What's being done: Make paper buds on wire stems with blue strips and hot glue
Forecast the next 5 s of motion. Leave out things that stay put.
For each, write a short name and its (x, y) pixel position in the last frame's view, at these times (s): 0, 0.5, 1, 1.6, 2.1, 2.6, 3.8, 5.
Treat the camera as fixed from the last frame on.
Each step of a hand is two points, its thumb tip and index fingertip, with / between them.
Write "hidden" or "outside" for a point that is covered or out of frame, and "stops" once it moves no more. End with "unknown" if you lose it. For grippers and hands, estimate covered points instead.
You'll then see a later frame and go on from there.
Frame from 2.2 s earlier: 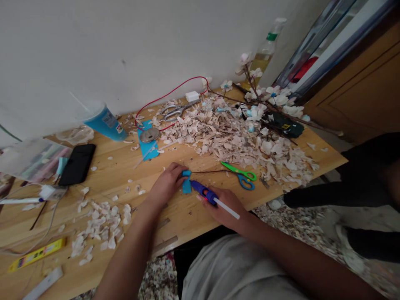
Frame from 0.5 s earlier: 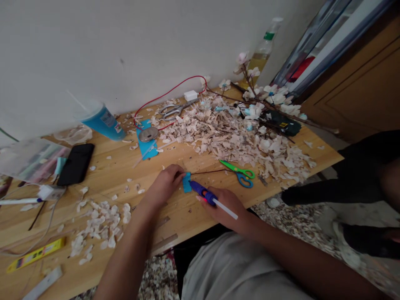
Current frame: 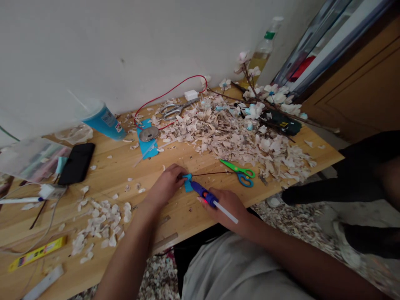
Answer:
blue hot glue gun: (204, 193) (205, 195) (208, 200) (206, 200) (209, 204) (209, 200) (214, 205) outside
blue paper strip: (188, 182) (189, 182) (189, 185) (188, 183) (189, 185) (189, 185) (195, 193) (195, 193)
thin brown wire stem: (211, 173) (212, 174) (213, 177) (212, 179) (214, 180) (214, 179) (221, 185) (215, 189)
left hand: (185, 178)/(188, 176) (186, 179)/(189, 177) (188, 179)/(189, 179) (188, 182)/(189, 181) (187, 183)/(189, 181) (186, 183)/(189, 182) (177, 182)/(178, 179) (31, 213)/(18, 212)
right hand: (200, 199)/(207, 201) (203, 200)/(209, 203) (204, 203)/(208, 205) (204, 205)/(210, 208) (206, 207)/(211, 210) (205, 204)/(208, 206) (210, 211)/(213, 210) (218, 190)/(213, 189)

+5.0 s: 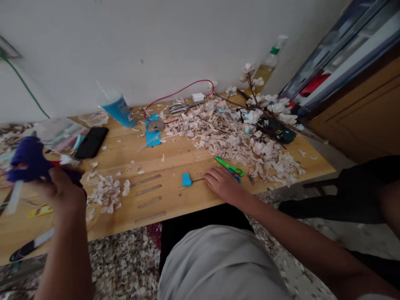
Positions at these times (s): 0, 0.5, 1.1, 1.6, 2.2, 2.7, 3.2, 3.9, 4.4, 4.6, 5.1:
blue hot glue gun: (31, 162) (101, 149) (106, 140) (110, 140) stops
blue paper strip: (186, 180) (183, 172) (183, 168) (179, 161) (180, 156) (181, 156) (181, 155) (182, 158) (180, 157) (179, 158) (181, 161)
thin brown wire stem: (204, 178) (202, 166) (200, 164) (198, 158) (199, 152) (199, 153) (199, 153) (201, 153) (200, 155) stops
left hand: (57, 167)/(47, 165) (113, 156)/(109, 155) (112, 146)/(109, 147) (133, 156)/(132, 151) (175, 153)/(174, 148) (175, 154)/(175, 149) (178, 156)/(177, 152) (183, 160)/(180, 156) (178, 158)/(177, 151) (173, 155)/(175, 146) (178, 160)/(182, 153)
right hand: (207, 180)/(203, 180) (203, 168)/(200, 169) (202, 166)/(199, 166) (200, 160)/(196, 161) (197, 155)/(192, 154) (196, 156)/(192, 155) (197, 157)/(192, 155) (198, 155)/(193, 153) (198, 157)/(192, 156) stops

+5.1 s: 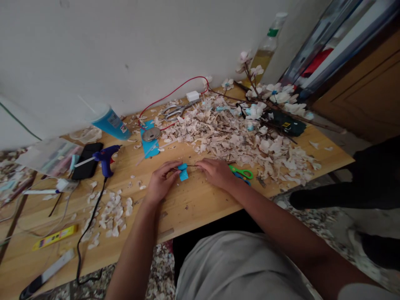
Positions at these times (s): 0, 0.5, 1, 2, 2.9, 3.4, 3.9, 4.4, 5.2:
left hand: (180, 172)/(183, 164) (181, 172)/(183, 164) (180, 168)/(180, 163) (185, 174)/(184, 169) (179, 169)/(180, 164) (181, 173)/(181, 165) (184, 175)/(186, 172) (184, 174)/(186, 170) (181, 170)/(183, 164)

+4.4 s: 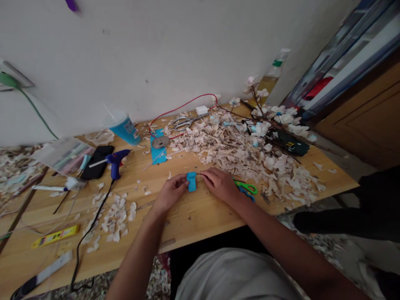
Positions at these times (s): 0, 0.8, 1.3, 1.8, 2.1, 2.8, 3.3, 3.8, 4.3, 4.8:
blue paper strip: (191, 181) (188, 182) (189, 183) (189, 182) (190, 183) (190, 183) (191, 183) (187, 185) (184, 184) (187, 183)
left hand: (191, 182)/(192, 179) (188, 178)/(189, 173) (188, 181)/(189, 174) (191, 184)/(192, 180) (192, 185)/(192, 180) (194, 187)/(194, 182) (194, 187)/(193, 183) (188, 178)/(188, 172) (185, 177)/(185, 173) (186, 179)/(185, 175)

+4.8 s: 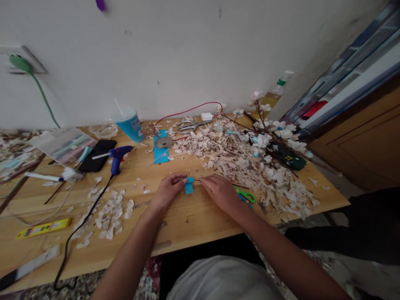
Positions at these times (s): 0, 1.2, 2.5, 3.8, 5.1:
thin brown wire stem: (206, 181) (204, 184) (209, 183) (212, 184) (242, 181)
left hand: (189, 180)/(187, 177) (191, 185)/(189, 179) (195, 186)/(192, 181) (193, 187)/(198, 185) (197, 189)/(199, 183)

